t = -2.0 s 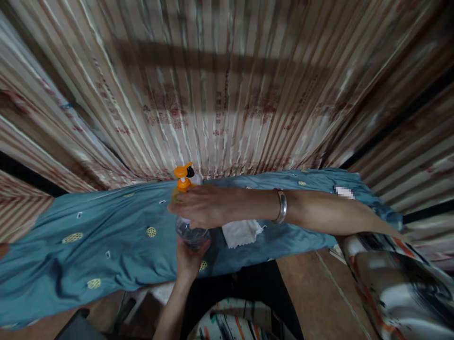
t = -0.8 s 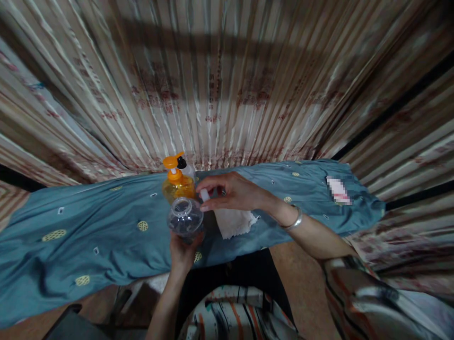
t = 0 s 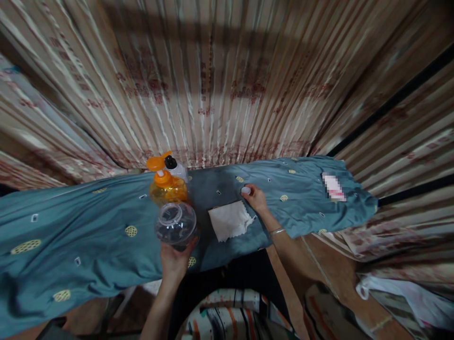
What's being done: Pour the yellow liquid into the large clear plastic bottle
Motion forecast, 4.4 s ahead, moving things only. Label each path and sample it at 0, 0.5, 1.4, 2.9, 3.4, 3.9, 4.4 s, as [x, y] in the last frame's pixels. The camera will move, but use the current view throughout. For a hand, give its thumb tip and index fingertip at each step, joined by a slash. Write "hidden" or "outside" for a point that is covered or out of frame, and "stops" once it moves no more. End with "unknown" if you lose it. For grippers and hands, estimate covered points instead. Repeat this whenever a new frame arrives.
small white bottle cap: [246, 191] [273, 208] [270, 211] hidden hidden hidden hidden
orange dispenser bottle: [168, 191] [168, 191] [168, 191] [231, 208] [230, 205] stops
orange pump head with tube: [158, 167] [158, 167] [158, 167] [244, 184] [242, 181] stops
right hand: [238, 186]/[242, 183] [267, 204]/[271, 205] [197, 192]/[200, 175] [226, 200]/[224, 187] [223, 197]/[221, 188] [225, 198]/[229, 183] [222, 203]/[229, 183]

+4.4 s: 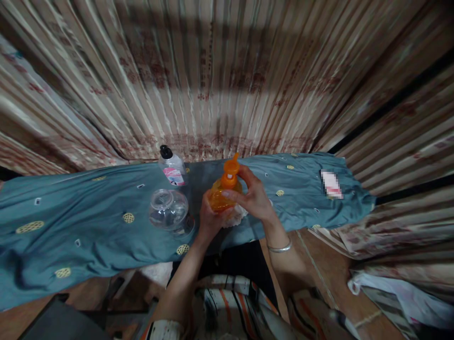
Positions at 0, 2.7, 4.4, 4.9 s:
orange pump head with tube: [231, 170] [239, 169] [448, 103] [247, 173]
right hand: [213, 192]/[222, 174] [220, 184]/[227, 173] [426, 115]/[429, 104] [249, 175]/[241, 172]

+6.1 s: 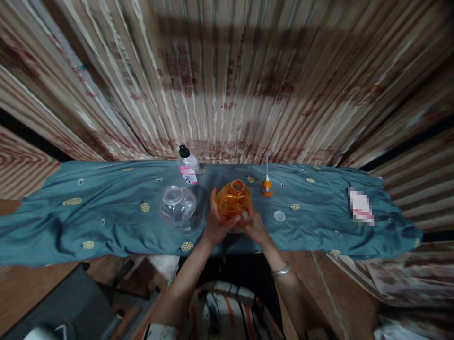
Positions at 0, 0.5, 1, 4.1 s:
large clear plastic bottle: [180, 207] [180, 207] [184, 212] [177, 220]
left hand: [238, 214]/[219, 187] [187, 255]/[178, 244] [195, 218]/[188, 216] [142, 235]/[150, 230]
right hand: [225, 217]/[232, 196] [227, 218]/[238, 203] [244, 232]/[253, 219] [222, 210]/[237, 193]

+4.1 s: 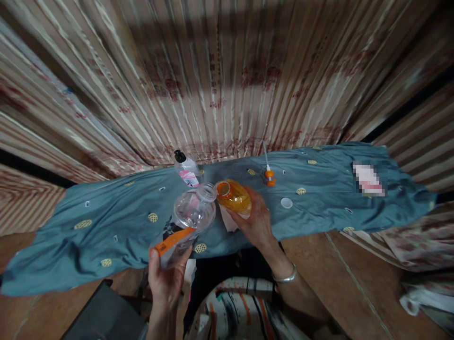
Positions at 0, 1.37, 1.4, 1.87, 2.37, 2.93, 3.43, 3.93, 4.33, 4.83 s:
large clear plastic bottle: [184, 226] [182, 231] [182, 231] [181, 232] [183, 228] [181, 228] [176, 231] [171, 233] [168, 235] [166, 235]
left hand: [154, 246]/[161, 239] [153, 251]/[156, 245] [153, 251]/[156, 245] [153, 252]/[157, 242] [158, 247]/[156, 243] [168, 248]/[152, 251] [165, 254]/[145, 242] unknown

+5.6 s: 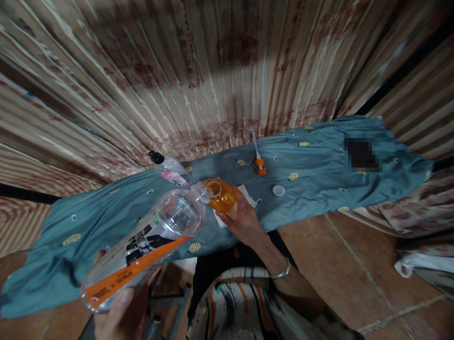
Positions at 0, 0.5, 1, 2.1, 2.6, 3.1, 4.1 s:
left hand: [136, 277]/[103, 252] [135, 276]/[104, 253] [136, 272]/[106, 251] [134, 258]/[103, 244] [133, 273]/[97, 248] [135, 272]/[101, 250] [136, 269]/[100, 247]

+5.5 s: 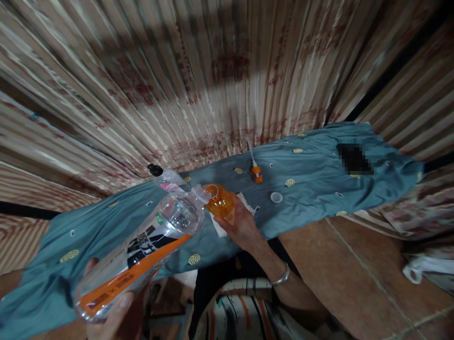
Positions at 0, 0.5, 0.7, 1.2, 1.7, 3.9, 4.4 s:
right hand: [212, 218]/[220, 192] [212, 218]/[220, 192] [212, 217]/[220, 191] [212, 217]/[221, 191] [212, 217]/[221, 191] [212, 217]/[225, 185] [212, 216]/[222, 185]

